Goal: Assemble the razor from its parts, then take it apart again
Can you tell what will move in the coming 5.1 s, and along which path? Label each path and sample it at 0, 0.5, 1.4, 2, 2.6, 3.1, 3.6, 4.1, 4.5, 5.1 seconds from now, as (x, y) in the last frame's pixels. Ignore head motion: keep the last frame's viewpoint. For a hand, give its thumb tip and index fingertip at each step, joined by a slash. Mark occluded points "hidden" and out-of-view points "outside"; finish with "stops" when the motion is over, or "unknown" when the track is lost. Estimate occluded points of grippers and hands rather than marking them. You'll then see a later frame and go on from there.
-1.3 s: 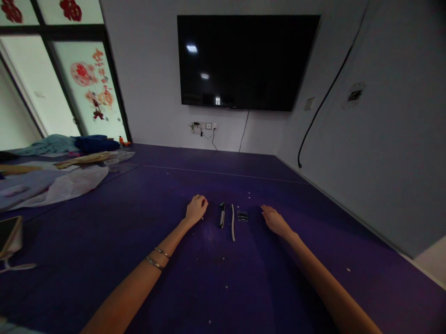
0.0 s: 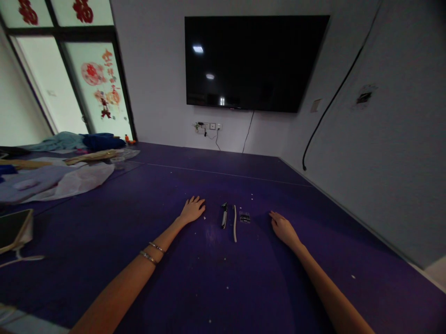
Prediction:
black and silver razor handle: (224, 215) (224, 215) (224, 216) (219, 211) (208, 205) (208, 206) (206, 206) (216, 201) (215, 202) (221, 207)
left hand: (205, 206)/(205, 200) (204, 207)/(204, 201) (229, 211)/(221, 213) (225, 206)/(222, 211) (209, 193)/(211, 202) (210, 196)/(208, 205) (210, 193)/(206, 204) (218, 192)/(215, 207) (218, 192)/(216, 206) (226, 199)/(225, 211)
right hand: (273, 221)/(267, 214) (275, 223)/(268, 215) (274, 222)/(268, 215) (274, 222)/(268, 215) (273, 222)/(268, 215) (273, 222)/(268, 215) (274, 222)/(268, 215) (273, 218)/(267, 212) (250, 215)/(245, 208) (234, 224)/(230, 214)

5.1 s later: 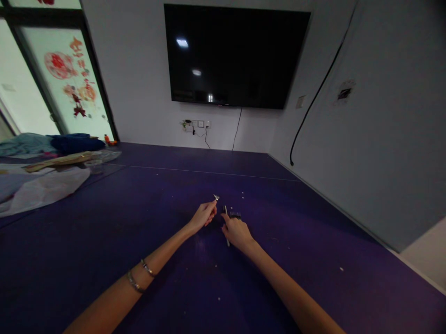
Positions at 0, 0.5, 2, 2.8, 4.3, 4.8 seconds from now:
white toothbrush: (226, 225) (239, 206) (249, 203) (244, 205) (241, 207) (244, 204)
left hand: (216, 200)/(216, 213) (221, 205)/(222, 208) (228, 215)/(229, 213) stops
right hand: (226, 226)/(222, 215) (243, 210)/(241, 197) (261, 206)/(255, 204) stops

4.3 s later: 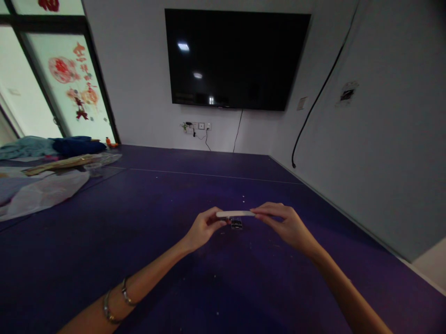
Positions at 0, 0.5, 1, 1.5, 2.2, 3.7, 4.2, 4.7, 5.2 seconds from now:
white toothbrush: (240, 213) (244, 211) (245, 210) (243, 215) (245, 215) (251, 213) (245, 217) (247, 212) (247, 210)

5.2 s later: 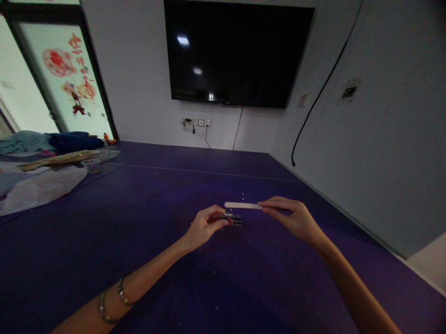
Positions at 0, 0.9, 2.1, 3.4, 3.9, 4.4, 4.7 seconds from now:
black and silver razor handle: (220, 217) (214, 206) (220, 210) (219, 212) (220, 213) stops
white toothbrush: (248, 206) (252, 218) (241, 224) (237, 232) (237, 234) (242, 228) (241, 234)
left hand: (229, 222)/(228, 219) (215, 204)/(221, 204) (221, 212)/(224, 214) (221, 213)/(224, 216) (221, 215)/(225, 218) stops
right hand: (265, 209)/(258, 206) (254, 225)/(247, 228) (243, 235)/(238, 244) (239, 243)/(232, 249) (239, 243)/(231, 249) (242, 243)/(234, 248) (242, 245)/(235, 250)

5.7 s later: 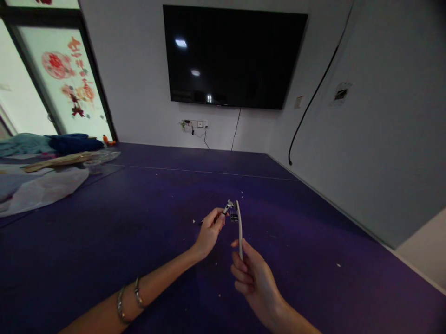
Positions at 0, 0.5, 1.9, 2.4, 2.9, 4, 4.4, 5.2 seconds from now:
black and silver razor handle: (224, 212) (221, 210) (226, 219) (227, 220) (228, 219) (230, 224) (227, 216) (224, 217)
white toothbrush: (240, 229) (261, 199) (252, 216) (253, 217) (251, 217) (251, 216) (254, 213) (245, 208)
left hand: (225, 213)/(228, 216) (227, 215)/(226, 210) (228, 217)/(233, 219) (229, 218)/(234, 220) (229, 217)/(234, 220) (233, 218)/(238, 226) (230, 213)/(234, 218) (226, 219)/(234, 221)
right hand: (242, 240)/(234, 247) (261, 209)/(254, 208) (253, 219)/(255, 223) (253, 219)/(253, 223) (252, 219)/(251, 224) (251, 218)/(251, 222) (255, 214)/(253, 219) (255, 214)/(249, 206)

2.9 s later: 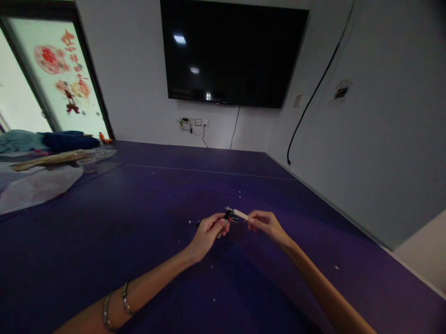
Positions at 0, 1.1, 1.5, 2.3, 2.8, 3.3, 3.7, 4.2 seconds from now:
white toothbrush: (248, 218) (249, 217) (252, 214) (243, 210) (243, 214) (242, 219) (244, 212) (242, 220)
right hand: (249, 220)/(249, 225) (249, 219)/(248, 223) (252, 215)/(251, 220) (252, 215)/(246, 207) (252, 217)/(247, 213) (251, 219)/(246, 215) (252, 218)/(247, 215) (251, 221)/(246, 219)

